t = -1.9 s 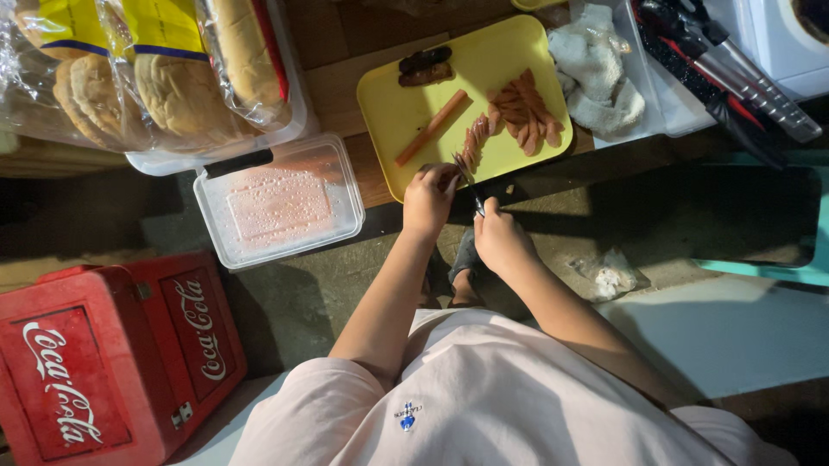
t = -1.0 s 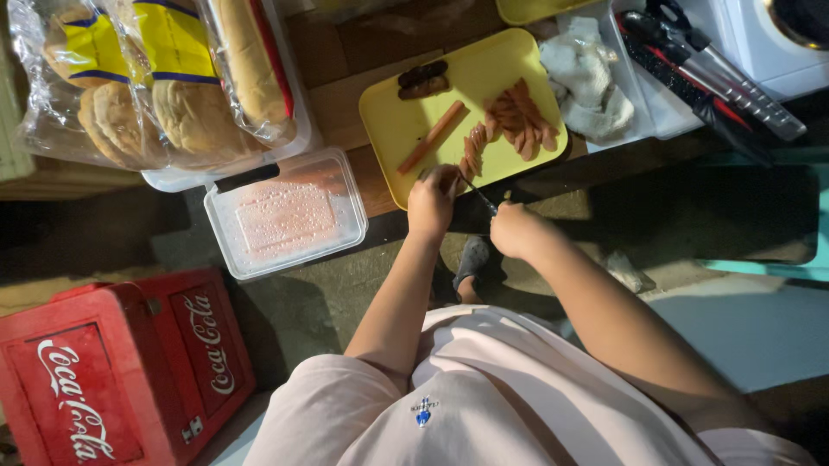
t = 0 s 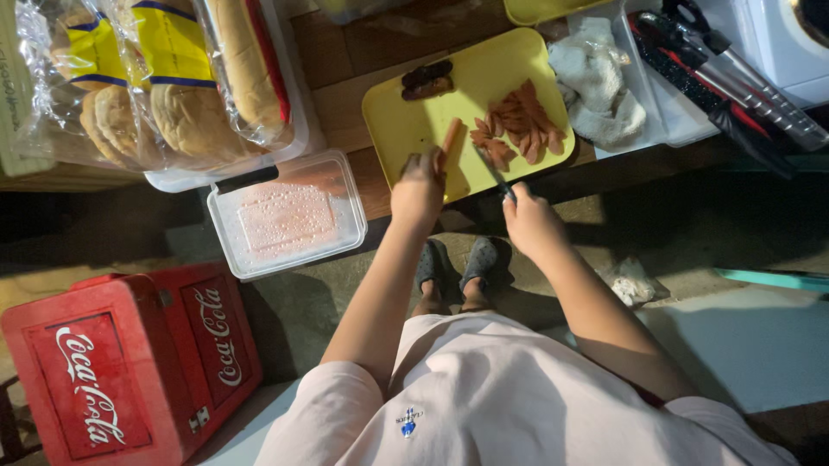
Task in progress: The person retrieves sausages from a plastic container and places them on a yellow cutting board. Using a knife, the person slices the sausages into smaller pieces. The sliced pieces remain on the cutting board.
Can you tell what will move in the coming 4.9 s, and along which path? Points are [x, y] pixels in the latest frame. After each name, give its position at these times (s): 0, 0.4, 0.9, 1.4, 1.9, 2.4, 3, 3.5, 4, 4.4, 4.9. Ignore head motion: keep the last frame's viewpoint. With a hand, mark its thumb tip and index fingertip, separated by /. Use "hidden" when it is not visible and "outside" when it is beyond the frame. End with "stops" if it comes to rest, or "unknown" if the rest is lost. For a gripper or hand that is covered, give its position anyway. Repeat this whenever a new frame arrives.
black-handled knife: [499, 180] [483, 167] [491, 168] [485, 147] [475, 154] [469, 135] [473, 159] [468, 143] [480, 169] [472, 171] [468, 155]
long orange sausage: [443, 150] [446, 151] [440, 145] [452, 146] [455, 143] [459, 139] [458, 146] stops
left hand: [441, 173]/[436, 155] [443, 176]/[439, 147] [438, 172]/[432, 145] [446, 175]/[444, 143] [453, 174]/[448, 140] [451, 174]/[452, 139] [455, 176]/[453, 141] stops
right hand: [505, 200]/[513, 195] [485, 187]/[497, 177] [492, 190]/[504, 180] [485, 173]/[499, 160] [472, 181]/[487, 176] [466, 158]/[478, 161] [470, 183]/[486, 183] [466, 167]/[481, 164] [478, 196]/[493, 193] [467, 193]/[483, 191] [467, 185]/[479, 180]

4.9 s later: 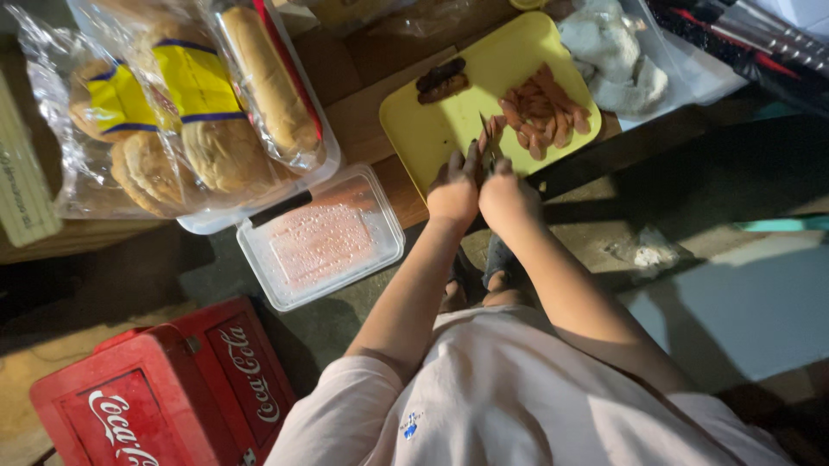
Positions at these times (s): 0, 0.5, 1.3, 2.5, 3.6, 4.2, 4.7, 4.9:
black-handled knife: [491, 150] [497, 174] [494, 182] [493, 175] [494, 181] [481, 155] [496, 189] [494, 187]
left hand: [478, 171]/[474, 143] [479, 170]/[475, 142] [478, 166]/[470, 139] [472, 178]/[476, 154] [475, 178]/[477, 158] [475, 177]/[475, 159] [474, 175]/[471, 168] [474, 177]/[471, 169]
right hand: [494, 180]/[505, 174] [497, 194]/[510, 191] [497, 208]/[512, 206] [494, 200]/[507, 194] [493, 204]/[509, 200] [483, 182]/[497, 179] [498, 211]/[512, 208] [495, 209]/[508, 204]

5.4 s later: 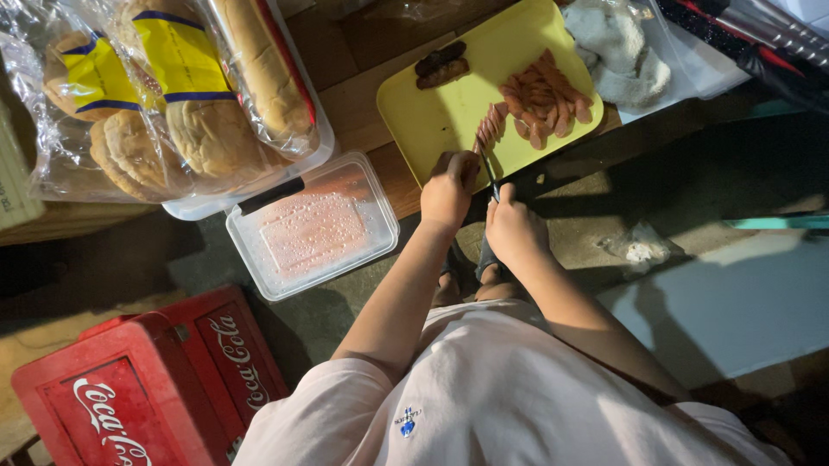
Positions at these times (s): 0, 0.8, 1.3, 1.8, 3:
right hand: [491, 202]/[505, 200] [496, 204]/[510, 201] [487, 199]/[501, 190] [502, 215]/[516, 211] [485, 195]/[500, 190]

